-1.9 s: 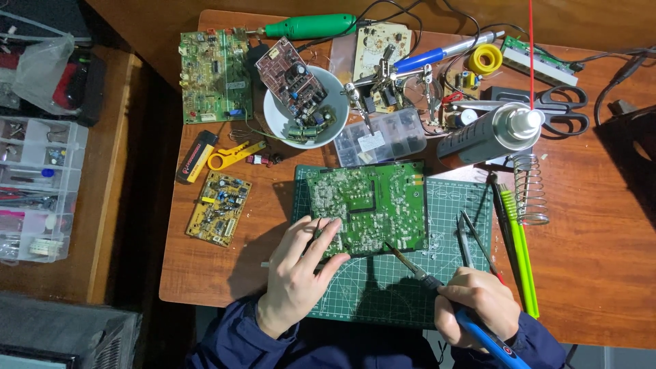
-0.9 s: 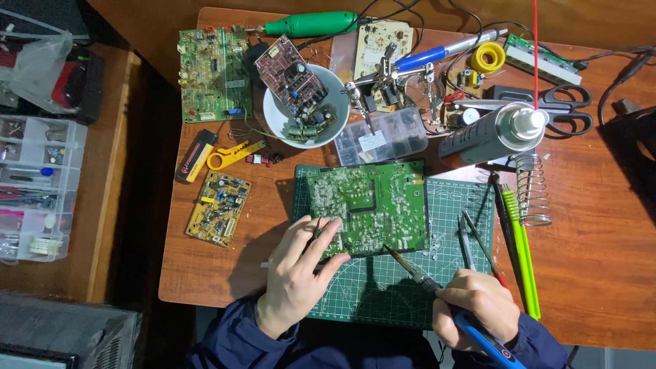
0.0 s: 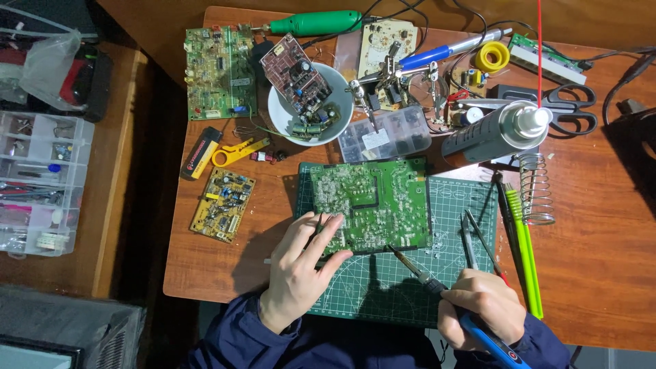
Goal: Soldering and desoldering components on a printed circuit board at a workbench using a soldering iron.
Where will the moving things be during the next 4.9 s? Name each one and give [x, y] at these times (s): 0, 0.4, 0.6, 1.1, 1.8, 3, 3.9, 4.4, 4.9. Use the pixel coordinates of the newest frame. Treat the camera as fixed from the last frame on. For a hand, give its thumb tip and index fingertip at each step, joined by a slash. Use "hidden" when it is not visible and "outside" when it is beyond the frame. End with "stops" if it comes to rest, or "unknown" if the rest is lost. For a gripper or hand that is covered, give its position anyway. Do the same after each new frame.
blue-handled soldering iron: [462, 315] [461, 315] [458, 316] [456, 314] [459, 314] [455, 314] [456, 314] [478, 318] [502, 326]
black curved tweezers: [317, 229] [317, 229] [317, 228] [318, 227] [318, 226] [318, 226] [319, 224] [314, 222] [328, 272]
left hand: [350, 251]/[339, 217] [351, 251]/[339, 217] [351, 251]/[339, 217] [351, 250]/[339, 217] [351, 250]/[338, 215] [349, 250]/[338, 216] [350, 250]/[339, 216] [350, 249]/[334, 214] [341, 268]/[356, 262]
right hand: [442, 290]/[444, 299] [441, 295]/[441, 298] [436, 297]/[437, 297] [435, 295]/[437, 296] [437, 293]/[440, 296] [434, 297]/[437, 298] [438, 294]/[439, 297] [458, 300]/[459, 299] [497, 312]/[493, 307]

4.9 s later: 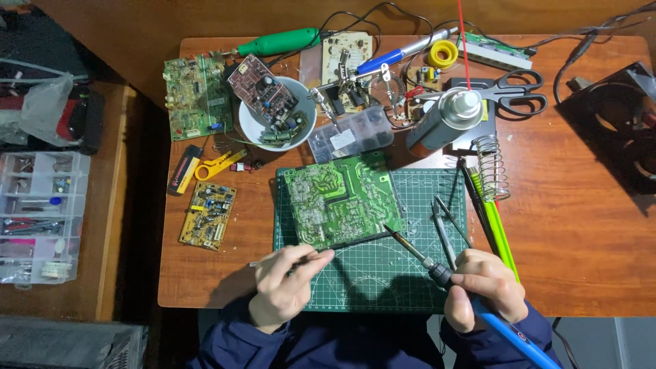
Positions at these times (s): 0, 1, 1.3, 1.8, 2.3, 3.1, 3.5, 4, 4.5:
blue-handled soldering iron: [466, 296] [467, 297] [457, 287] [443, 294] [424, 293] [420, 289] [419, 290] [421, 290] [436, 293]
black curved tweezers: [301, 262] [353, 269] [343, 279] [350, 270] [342, 273] stops
left hand: [315, 259]/[328, 252] [355, 268]/[360, 260] [355, 276]/[356, 268] [351, 276]/[351, 267] [343, 273]/[336, 258] [326, 250]/[318, 229] stops
right hand: [460, 284]/[458, 280] [450, 278]/[453, 278] [435, 267]/[437, 267] [419, 274]/[424, 279] [407, 277]/[409, 285] [403, 276]/[406, 280] [403, 275]/[406, 279] [406, 277]/[408, 279] [414, 274]/[419, 275]

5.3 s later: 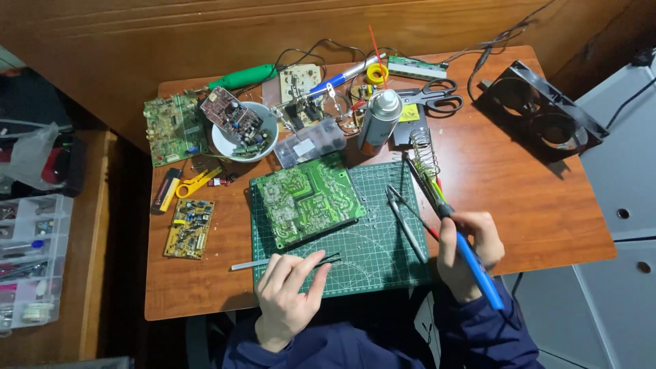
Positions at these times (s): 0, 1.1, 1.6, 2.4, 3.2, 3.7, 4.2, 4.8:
blue-handled soldering iron: [454, 231] [452, 196] stops
black curved tweezers: [320, 262] [321, 265] [320, 263] [332, 264] [340, 261] [334, 263] [333, 262] [326, 260]
silver craft knife: [408, 231] [408, 231] [408, 231] [403, 231] [411, 268] [414, 289] [404, 291] [409, 294]
left hand: [328, 265]/[323, 254] [321, 269]/[317, 258] [317, 265]/[313, 263] [328, 265]/[324, 264] [338, 260]/[336, 256] [332, 262]/[329, 258] [330, 266]/[328, 252] [324, 262]/[323, 249]
right hand: [450, 218]/[452, 221] [434, 194]/[457, 177] [423, 219]/[444, 200] [401, 233]/[414, 236] [393, 272]/[404, 267] [391, 274]/[395, 270] [382, 278]/[388, 283] [394, 275]/[404, 290]

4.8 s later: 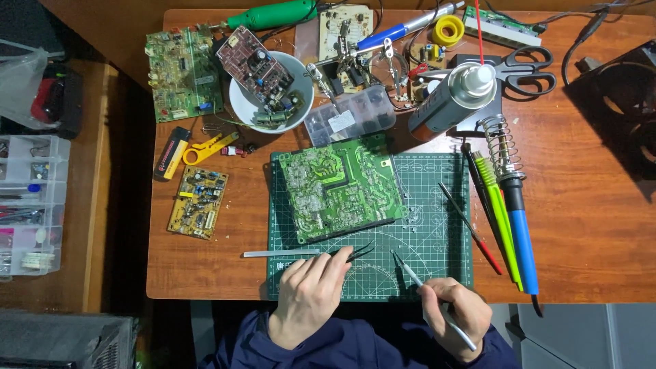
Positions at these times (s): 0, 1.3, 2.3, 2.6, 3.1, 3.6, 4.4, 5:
black curved tweezers: [350, 256] [366, 255] stops
left hand: [349, 262]/[349, 247] [367, 259]/[372, 245] [366, 264]/[370, 248] stops
right hand: [424, 285]/[435, 304] [427, 292]/[420, 301] [419, 292]/[419, 295] [420, 293]/[419, 296] [423, 292]/[420, 300] [405, 294]/[416, 300] [415, 291]/[436, 311] [411, 286]/[428, 304]

